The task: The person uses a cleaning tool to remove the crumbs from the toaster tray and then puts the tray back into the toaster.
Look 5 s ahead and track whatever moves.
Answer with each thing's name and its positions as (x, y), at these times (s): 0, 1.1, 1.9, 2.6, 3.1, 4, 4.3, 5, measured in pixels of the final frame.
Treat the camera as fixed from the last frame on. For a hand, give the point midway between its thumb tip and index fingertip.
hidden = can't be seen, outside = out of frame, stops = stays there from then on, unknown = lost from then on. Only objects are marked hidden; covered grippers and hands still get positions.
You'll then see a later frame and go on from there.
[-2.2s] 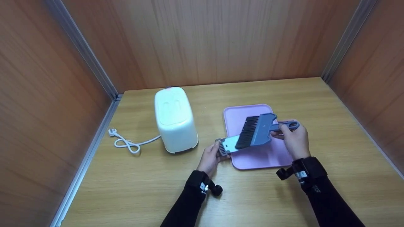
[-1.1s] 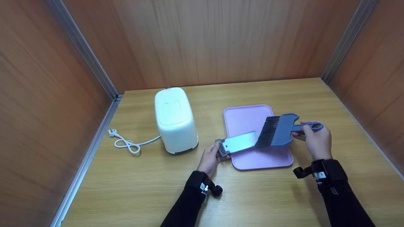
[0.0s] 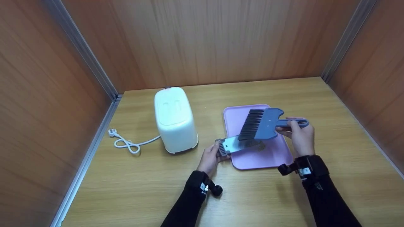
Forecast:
blue hand brush with black bristles: (268, 124) (265, 132) (281, 131) (289, 130) (281, 119) (284, 126) (284, 128) (288, 125)
right hand: (286, 120) (281, 126) (296, 125) (305, 124) (298, 116) (298, 121) (297, 122) (302, 121)

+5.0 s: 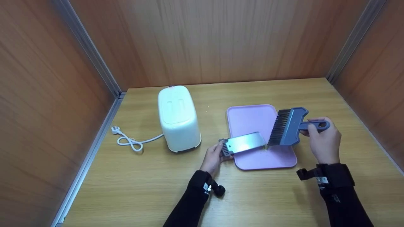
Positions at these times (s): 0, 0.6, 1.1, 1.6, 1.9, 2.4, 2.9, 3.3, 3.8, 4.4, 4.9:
blue hand brush with black bristles: (293, 126) (256, 129) (266, 131) (275, 129) (278, 128) (280, 128) (285, 128) (278, 117) (278, 123) (279, 127) (279, 129)
metal toaster crumb tray: (243, 143) (230, 147) (237, 145) (242, 144) stops
right hand: (307, 122) (273, 126) (280, 126) (287, 124) (290, 124) (292, 125) (298, 123) (290, 116) (289, 122) (290, 124) (290, 126)

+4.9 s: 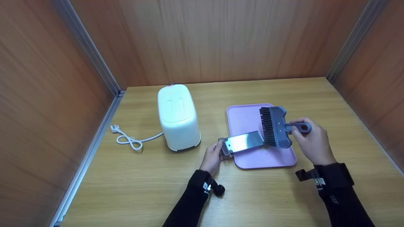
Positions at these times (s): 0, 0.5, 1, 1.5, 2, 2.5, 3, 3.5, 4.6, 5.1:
blue hand brush with black bristles: (278, 127) (276, 120) (254, 126) (260, 132) (271, 130) (272, 129) (273, 129) (277, 127) (273, 130) (277, 130)
metal toaster crumb tray: (242, 142) (242, 143) (242, 147) (232, 144) (240, 142) stops
right hand: (289, 125) (289, 120) (270, 124) (275, 128) (285, 127) (284, 127) (285, 129) (288, 127) (285, 128) (289, 128)

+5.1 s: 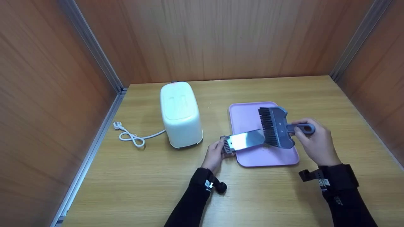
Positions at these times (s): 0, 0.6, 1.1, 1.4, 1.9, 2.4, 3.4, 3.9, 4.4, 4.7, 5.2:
blue hand brush with black bristles: (280, 128) (282, 114) (284, 123) (284, 125) (283, 126) (286, 121) (259, 130) (267, 130) (276, 128) stops
metal toaster crumb tray: (244, 141) (245, 140) (244, 140) (245, 140) (244, 140) (244, 139) (228, 144) (237, 142) (243, 141) stops
right hand: (292, 126) (298, 114) (298, 121) (297, 124) (295, 125) (300, 120) (276, 128) (284, 124) (290, 122) stops

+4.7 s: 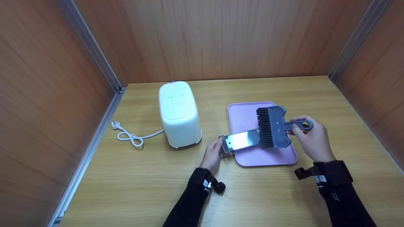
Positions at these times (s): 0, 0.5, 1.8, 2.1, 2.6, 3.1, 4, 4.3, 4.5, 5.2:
blue hand brush with black bristles: (276, 127) (278, 127) (315, 112) (319, 115) (322, 127) (321, 127) (319, 130) stops
right hand: (289, 123) (289, 124) (336, 117) (337, 123) (335, 135) (332, 134) (331, 147) (329, 148) (329, 149) (330, 143)

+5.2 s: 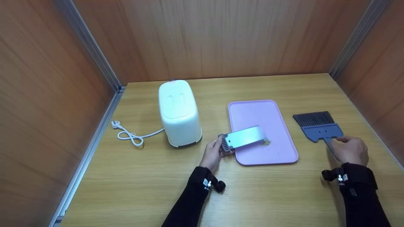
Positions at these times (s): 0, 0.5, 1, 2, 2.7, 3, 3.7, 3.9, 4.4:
metal toaster crumb tray: (243, 137) (243, 137) (242, 134) (236, 130) (236, 131) (240, 131) (236, 137) (230, 143) (226, 148)
left hand: (222, 137) (222, 137) (222, 137) (228, 144) (223, 146) (191, 143) (151, 107) (156, 101) (163, 101)
right hand: (331, 141) (305, 132) (269, 140) (236, 143) (237, 145) (241, 145) (237, 152) (233, 157) (230, 162)

